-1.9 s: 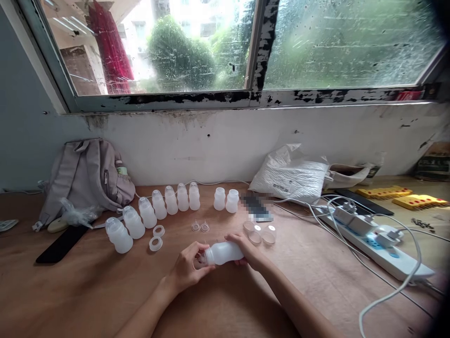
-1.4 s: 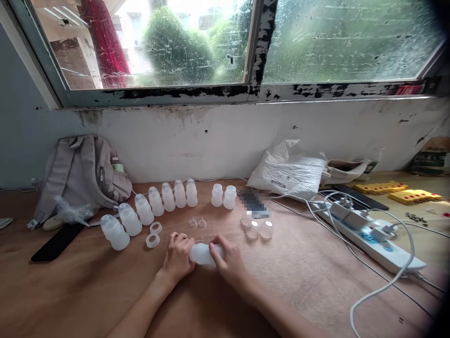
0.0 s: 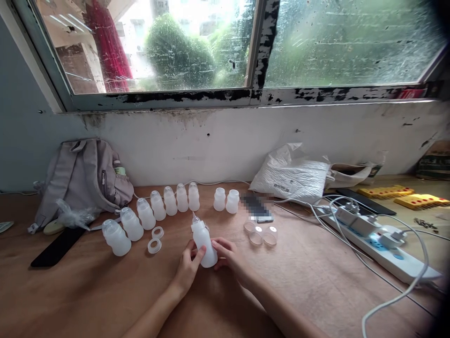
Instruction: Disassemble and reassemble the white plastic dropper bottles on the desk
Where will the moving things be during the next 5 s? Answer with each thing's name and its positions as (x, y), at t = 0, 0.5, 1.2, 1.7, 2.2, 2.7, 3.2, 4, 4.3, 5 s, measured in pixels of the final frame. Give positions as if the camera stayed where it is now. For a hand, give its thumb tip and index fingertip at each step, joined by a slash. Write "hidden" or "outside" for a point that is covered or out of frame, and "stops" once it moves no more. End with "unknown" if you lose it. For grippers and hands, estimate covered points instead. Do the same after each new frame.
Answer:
white plastic dropper bottle: (204, 244) (203, 241) (200, 246) (201, 247) (201, 253) (204, 260) (205, 244) (206, 200) stops
white screw collar ring: (154, 246) (154, 246) (154, 246) (154, 246) (154, 246) (154, 246) (154, 246) (149, 247) (174, 244) (182, 245)
clear dome cap: (256, 236) (253, 235) (227, 234) (225, 238) (224, 247) (225, 248) (221, 239) (206, 190) stops
left hand: (204, 246)/(206, 239) (205, 247)/(202, 238) (201, 244)/(198, 238) (201, 246)/(198, 241) (202, 252)/(196, 247) (206, 261)/(197, 253) (201, 250)/(196, 239) (177, 237)/(176, 230) (192, 249)/(198, 238) (189, 247)/(185, 237)
right hand: (214, 240)/(209, 243) (251, 225)/(255, 229) (232, 226)/(231, 234) (229, 229)/(231, 240) (232, 235)/(231, 246) (234, 238)/(225, 244) (227, 233)/(221, 234) (206, 192)/(204, 188) (204, 185)/(202, 182) (202, 190)/(204, 183)

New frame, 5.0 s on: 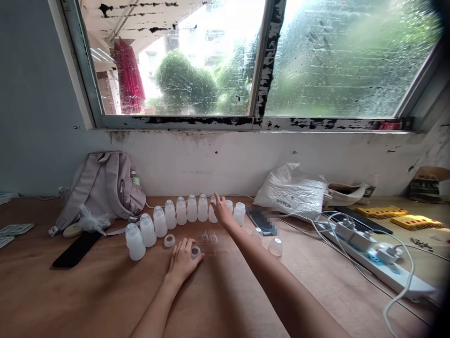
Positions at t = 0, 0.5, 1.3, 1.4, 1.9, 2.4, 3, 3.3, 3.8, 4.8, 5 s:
white plastic dropper bottle: (229, 207) (229, 207) (229, 207) (229, 207) (229, 207) (229, 207) (229, 207) (229, 207) (229, 207) (240, 246) (233, 246)
white screw collar ring: (195, 252) (200, 253) (211, 264) (210, 265) (216, 261) (219, 256) (222, 256) (227, 251) (221, 242) stops
clear dropper nozzle: (214, 238) (213, 239) (213, 256) (212, 257) (210, 259) (214, 257) (216, 257) (218, 247) (212, 239) stops
left hand: (201, 254)/(197, 245) (205, 257)/(203, 245) (217, 271)/(213, 260) (217, 273)/(212, 261) (211, 253)/(210, 259) (215, 261)/(217, 255) (216, 266)/(219, 260) (214, 250)/(212, 245) (216, 237)/(215, 239) stops
right hand: (213, 201)/(214, 195) (215, 247)/(213, 237) (217, 261)/(212, 259) (219, 259)/(214, 258) (218, 264)/(213, 256) (220, 257)/(222, 254) (222, 259)/(222, 253) (225, 251)/(226, 250) (226, 239)/(225, 227) (239, 240)/(240, 228) (229, 253)/(231, 240)

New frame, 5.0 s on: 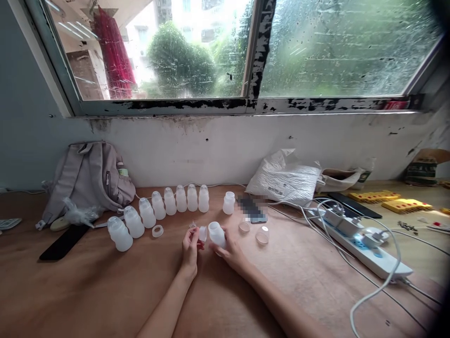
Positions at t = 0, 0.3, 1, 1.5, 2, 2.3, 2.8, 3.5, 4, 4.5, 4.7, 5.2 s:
left hand: (198, 229)/(200, 231) (202, 231)/(201, 232) (206, 234)/(200, 227) (202, 232)/(199, 228) (201, 231)/(199, 229) (202, 231)/(200, 229) (197, 229)/(196, 228) (198, 228)/(200, 231) (195, 227)/(196, 240) (197, 229)/(198, 235) (199, 230)/(198, 223) (199, 230)/(197, 224)
right hand: (214, 242)/(217, 229) (222, 244)/(215, 228) (224, 247)/(218, 235) (226, 245)/(217, 231) (224, 244)/(216, 230) (224, 245)/(216, 231) (214, 248)/(215, 234) (217, 241)/(219, 234) (220, 240)/(221, 229) (221, 234)/(219, 240) (224, 230)/(222, 237) (222, 233)/(219, 240)

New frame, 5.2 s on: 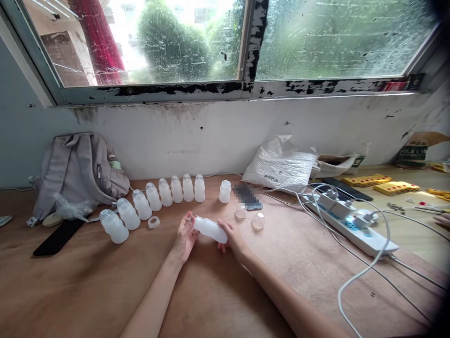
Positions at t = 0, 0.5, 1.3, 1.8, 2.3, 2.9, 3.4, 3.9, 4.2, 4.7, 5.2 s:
white plastic dropper bottle: (212, 230) (214, 231) (206, 228) (199, 227) (200, 229) (200, 229) (206, 236) (210, 239) (210, 241) (213, 246) (212, 246)
white screw collar ring: (198, 223) (199, 225) (196, 215) (200, 212) (201, 213) (202, 213) (214, 222) (221, 230) (223, 233) (223, 236) (223, 236)
clear dropper nozzle: (193, 221) (194, 221) (192, 209) (200, 206) (202, 206) (202, 206) (218, 217) (227, 226) (228, 229) hidden hidden
clear dome cap: (240, 215) (240, 215) (240, 215) (238, 216) (223, 220) (221, 222) (226, 218) (231, 225) (229, 229) (227, 233) (227, 234)
left hand: (195, 219)/(192, 213) (200, 223)/(194, 219) (197, 219)/(195, 214) (195, 220)/(198, 218) (197, 220)/(200, 218) (197, 220)/(200, 218) (206, 225)/(207, 221) (213, 233)/(214, 228) (214, 234)/(215, 230) (205, 231)/(211, 237) (201, 231)/(208, 239)
right hand: (218, 221)/(215, 228) (221, 221)/(216, 228) (215, 223)/(207, 227) (232, 215)/(233, 209) (240, 217)/(240, 208) (218, 227)/(220, 216) (230, 211)/(232, 211) (239, 208)/(233, 223) (236, 211)/(229, 226) (229, 219)/(228, 232) (226, 220)/(227, 232)

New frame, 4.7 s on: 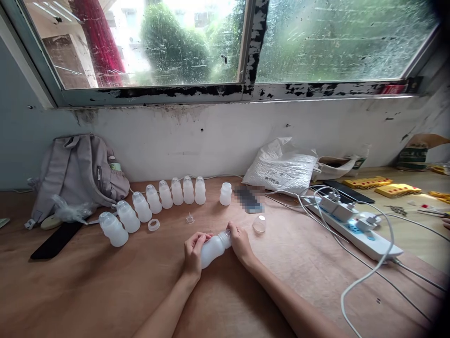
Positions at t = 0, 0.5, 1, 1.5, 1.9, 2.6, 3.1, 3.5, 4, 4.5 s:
white plastic dropper bottle: (214, 250) (213, 249) (216, 207) (211, 193) stops
white screw collar ring: (153, 224) (153, 224) (153, 224) (152, 226) (153, 226) (171, 222) (199, 231) (201, 235) (201, 234) (207, 230)
clear dropper nozzle: (190, 219) (190, 219) (190, 219) (190, 219) (190, 219) (193, 234) (209, 231) (207, 233) (199, 232) (206, 230)
clear dome cap: (228, 237) (228, 237) (227, 199) (212, 182) stops
left hand: (206, 234)/(212, 240) (202, 234)/(209, 242) (182, 218)/(187, 217) (172, 223)/(165, 215) (173, 225)/(164, 215) (174, 224)/(169, 217) (205, 236)/(203, 224) (208, 240)/(206, 228) (199, 225)/(201, 230) (206, 232)/(208, 229)
right hand: (230, 222)/(229, 235) (227, 223)/(228, 235) (218, 198)/(223, 197) (207, 186)/(211, 177) (209, 189)/(213, 174) (195, 230)/(196, 228) (212, 233)/(207, 223) (212, 235)/(205, 226) (209, 238)/(201, 230) (210, 231)/(211, 231)

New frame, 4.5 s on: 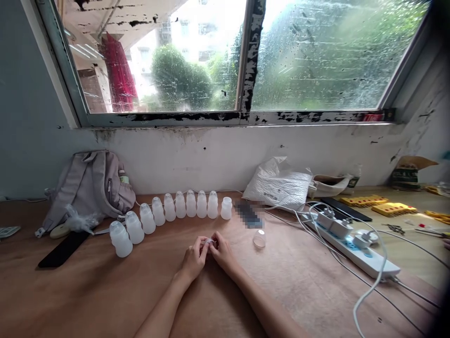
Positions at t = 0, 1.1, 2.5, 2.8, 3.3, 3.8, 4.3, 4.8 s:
white plastic dropper bottle: (226, 208) (226, 208) (228, 208) (223, 215) (209, 236) (213, 236) (212, 235) (210, 233)
white screw collar ring: (209, 242) (207, 243) (200, 230) (196, 227) (197, 226) (200, 229) (200, 227) (199, 224)
clear dropper nozzle: (207, 242) (205, 241) (202, 229) (200, 225) (198, 227) (195, 230) (194, 226) (194, 224)
left hand: (208, 244)/(210, 242) (206, 248)/(208, 243) (200, 229)/(203, 228) (196, 228)/(199, 220) (195, 226)/(195, 218) (200, 237)/(199, 222) (197, 230)/(195, 218) (193, 222)/(194, 218)
right hand: (212, 243)/(213, 244) (210, 243)/(211, 242) (225, 213)/(232, 210) (223, 221)/(229, 217) (210, 245)/(210, 232) (220, 227)/(220, 240) (218, 228)/(218, 238) (218, 229)/(217, 237)

